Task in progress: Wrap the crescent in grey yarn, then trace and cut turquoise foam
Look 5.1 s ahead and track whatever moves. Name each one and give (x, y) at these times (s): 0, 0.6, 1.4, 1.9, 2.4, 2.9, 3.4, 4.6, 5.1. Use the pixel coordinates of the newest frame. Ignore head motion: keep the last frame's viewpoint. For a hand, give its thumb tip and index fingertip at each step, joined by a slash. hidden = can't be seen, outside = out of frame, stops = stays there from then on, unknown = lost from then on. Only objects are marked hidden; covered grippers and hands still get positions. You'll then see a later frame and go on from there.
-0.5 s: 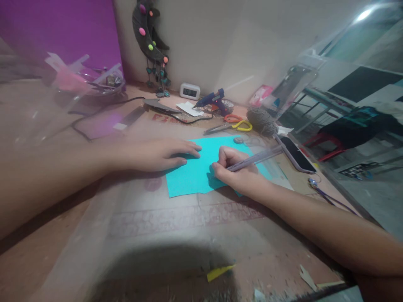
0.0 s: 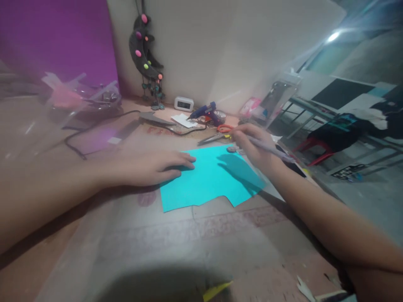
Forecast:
lilac mechanical pencil: (264, 147) (229, 155) (212, 205) (210, 188) (212, 190) (215, 198) (210, 189) (214, 203) (208, 197)
right hand: (234, 132)/(231, 138) (230, 155)/(226, 151) (213, 197)/(202, 201) (215, 189)/(203, 187) (214, 192)/(203, 192) (215, 197)/(203, 200) (216, 188)/(205, 189) (212, 200)/(204, 202) (213, 191)/(203, 190)

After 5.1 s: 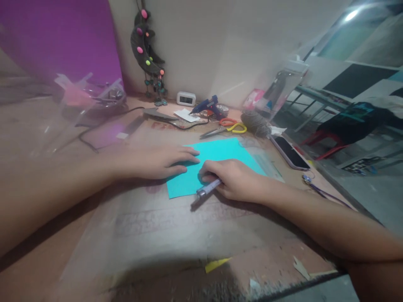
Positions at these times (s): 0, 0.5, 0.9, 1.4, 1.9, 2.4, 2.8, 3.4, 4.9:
lilac mechanical pencil: (210, 187) (220, 153) (230, 143) (245, 159) (242, 159) (242, 159) (242, 159) (240, 156) (240, 155)
right hand: (215, 182)/(205, 181) (216, 157)/(213, 154) (225, 144)/(223, 142) (207, 159)/(211, 169) (207, 168)/(219, 170) (210, 166)/(222, 168) (206, 166)/(219, 169) (209, 168)/(222, 170) (210, 165)/(222, 168)

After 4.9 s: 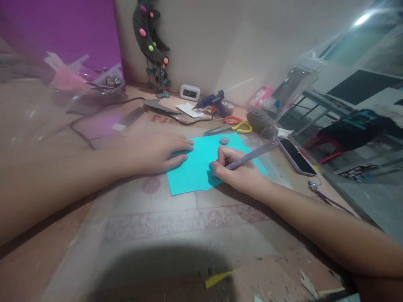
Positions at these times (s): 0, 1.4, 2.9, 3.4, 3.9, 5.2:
right hand: (213, 165)/(227, 169) (210, 165)/(224, 169) (212, 165)/(227, 168) (213, 164)/(226, 168) (213, 166)/(227, 169) (205, 169)/(221, 171)

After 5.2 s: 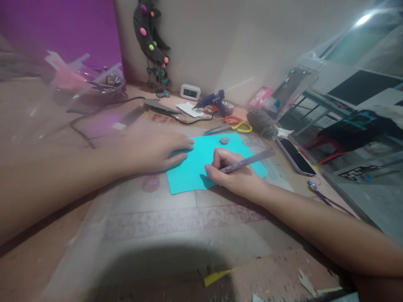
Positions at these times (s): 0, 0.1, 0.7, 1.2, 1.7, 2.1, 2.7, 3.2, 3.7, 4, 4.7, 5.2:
lilac mechanical pencil: (244, 163) (244, 162) (247, 162) (244, 163) (253, 155) (263, 150) (235, 148) (217, 191) (220, 180) (219, 179) (222, 178) (215, 178)
small grey eraser: (224, 141) (224, 141) (224, 141) (224, 141) (224, 141) (224, 141) (212, 159) (201, 176) (207, 179) (207, 177) (211, 174) (208, 171)
turquoise foam sheet: (207, 162) (207, 162) (207, 162) (207, 162) (207, 162) (207, 162) (215, 163) (213, 157) stops
left hand: (186, 156)/(192, 150) (185, 156)/(192, 150) (185, 156)/(192, 150) (185, 156)/(192, 150) (185, 157)/(192, 150) (186, 157)/(192, 150) (188, 167)/(199, 161) (192, 170)/(203, 159) stops
right hand: (205, 168)/(220, 171) (206, 168)/(221, 171) (209, 168)/(223, 172) (206, 171)/(222, 174) (213, 163)/(228, 167) (227, 139)/(225, 144) (230, 153)/(224, 148) (211, 178)/(206, 181) (215, 179)/(208, 181) (217, 178)/(208, 180) (222, 180)/(213, 179) (221, 173)/(214, 175)

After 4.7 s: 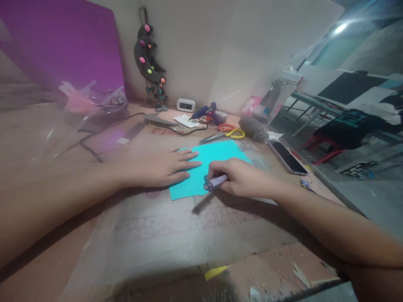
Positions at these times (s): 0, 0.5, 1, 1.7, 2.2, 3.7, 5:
lilac mechanical pencil: (217, 181) (212, 182) (212, 181) (206, 183) (216, 155) (221, 157) (244, 162)
small grey eraser: (207, 179) (204, 176) hidden hidden hidden hidden (234, 145)
turquoise foam sheet: (207, 164) (207, 164) (207, 164) (207, 164) (202, 178) (203, 163) (202, 167)
left hand: (189, 177)/(201, 166) (190, 177)/(201, 166) (190, 177)/(201, 166) (189, 175)/(200, 163) (212, 254)/(224, 236) (212, 247)/(222, 215) (187, 170)/(193, 155)
right hand: (218, 183)/(209, 183) (217, 177)/(210, 179) (210, 182)/(208, 185) (212, 179)/(206, 180) (220, 157)/(212, 153) (223, 157)/(212, 148) (206, 165)/(211, 171)

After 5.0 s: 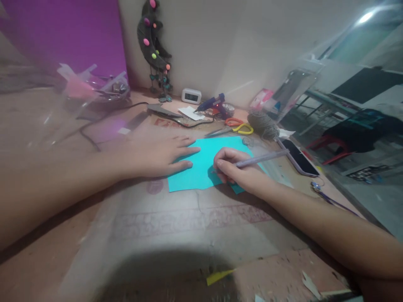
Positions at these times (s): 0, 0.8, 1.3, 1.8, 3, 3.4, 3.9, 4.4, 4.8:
lilac mechanical pencil: (255, 160) (250, 164) (246, 166) (245, 164) (248, 162) (244, 162) (243, 163) (247, 159) (246, 162)
right hand: (213, 162)/(218, 168) (213, 168)/(226, 172) (208, 170)/(223, 173) (207, 173)/(221, 176) (209, 167)/(224, 170) stops

